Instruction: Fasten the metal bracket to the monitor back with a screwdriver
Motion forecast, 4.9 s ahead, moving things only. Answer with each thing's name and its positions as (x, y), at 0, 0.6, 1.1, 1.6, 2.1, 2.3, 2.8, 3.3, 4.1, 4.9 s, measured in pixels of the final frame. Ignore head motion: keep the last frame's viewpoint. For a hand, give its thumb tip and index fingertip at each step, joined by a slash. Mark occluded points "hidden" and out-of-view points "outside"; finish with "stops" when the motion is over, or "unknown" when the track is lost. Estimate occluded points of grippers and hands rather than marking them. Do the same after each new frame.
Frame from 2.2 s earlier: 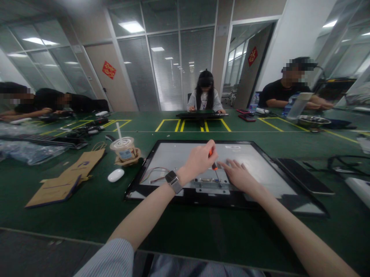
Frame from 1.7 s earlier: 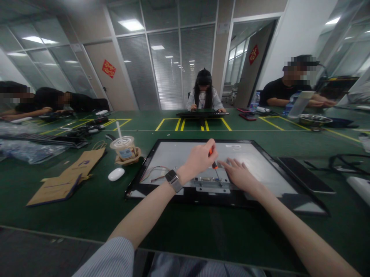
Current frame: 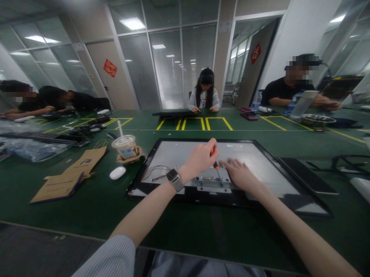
orange and black screwdriver: (216, 162) (215, 162) (221, 166) (224, 165) stops
left hand: (215, 151)/(216, 150) (215, 151)/(217, 150) (225, 153)/(223, 154) (232, 155)/(231, 159) (236, 157)/(243, 159) (236, 157)/(240, 159) (227, 152)/(238, 153) (235, 156)/(243, 154) (232, 154)/(240, 153) (231, 153)/(238, 155)

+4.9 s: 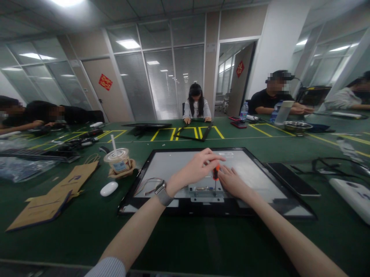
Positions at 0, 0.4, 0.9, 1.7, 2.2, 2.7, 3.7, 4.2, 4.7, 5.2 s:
left hand: (219, 162)/(227, 163) (219, 161)/(220, 162) (219, 160)/(225, 159) (218, 161)/(229, 162) (221, 164)/(228, 163) (225, 167)/(231, 163) (221, 161)/(229, 161) (220, 163)/(231, 163) (222, 166)/(230, 165) (224, 169)/(229, 163)

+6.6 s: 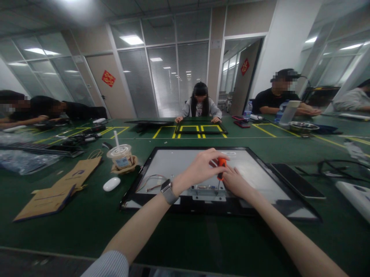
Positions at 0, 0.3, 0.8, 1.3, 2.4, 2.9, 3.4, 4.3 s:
orange and black screwdriver: (221, 172) (221, 173) (220, 173) (220, 172) (217, 171) (218, 172) (211, 166) (201, 170)
left hand: (228, 171)/(230, 163) (228, 170)/(233, 163) (227, 172)/(229, 163) (225, 171)/(232, 162) (225, 169)/(224, 161) (227, 169)/(226, 161) (217, 157)/(216, 151) (210, 165)/(209, 160)

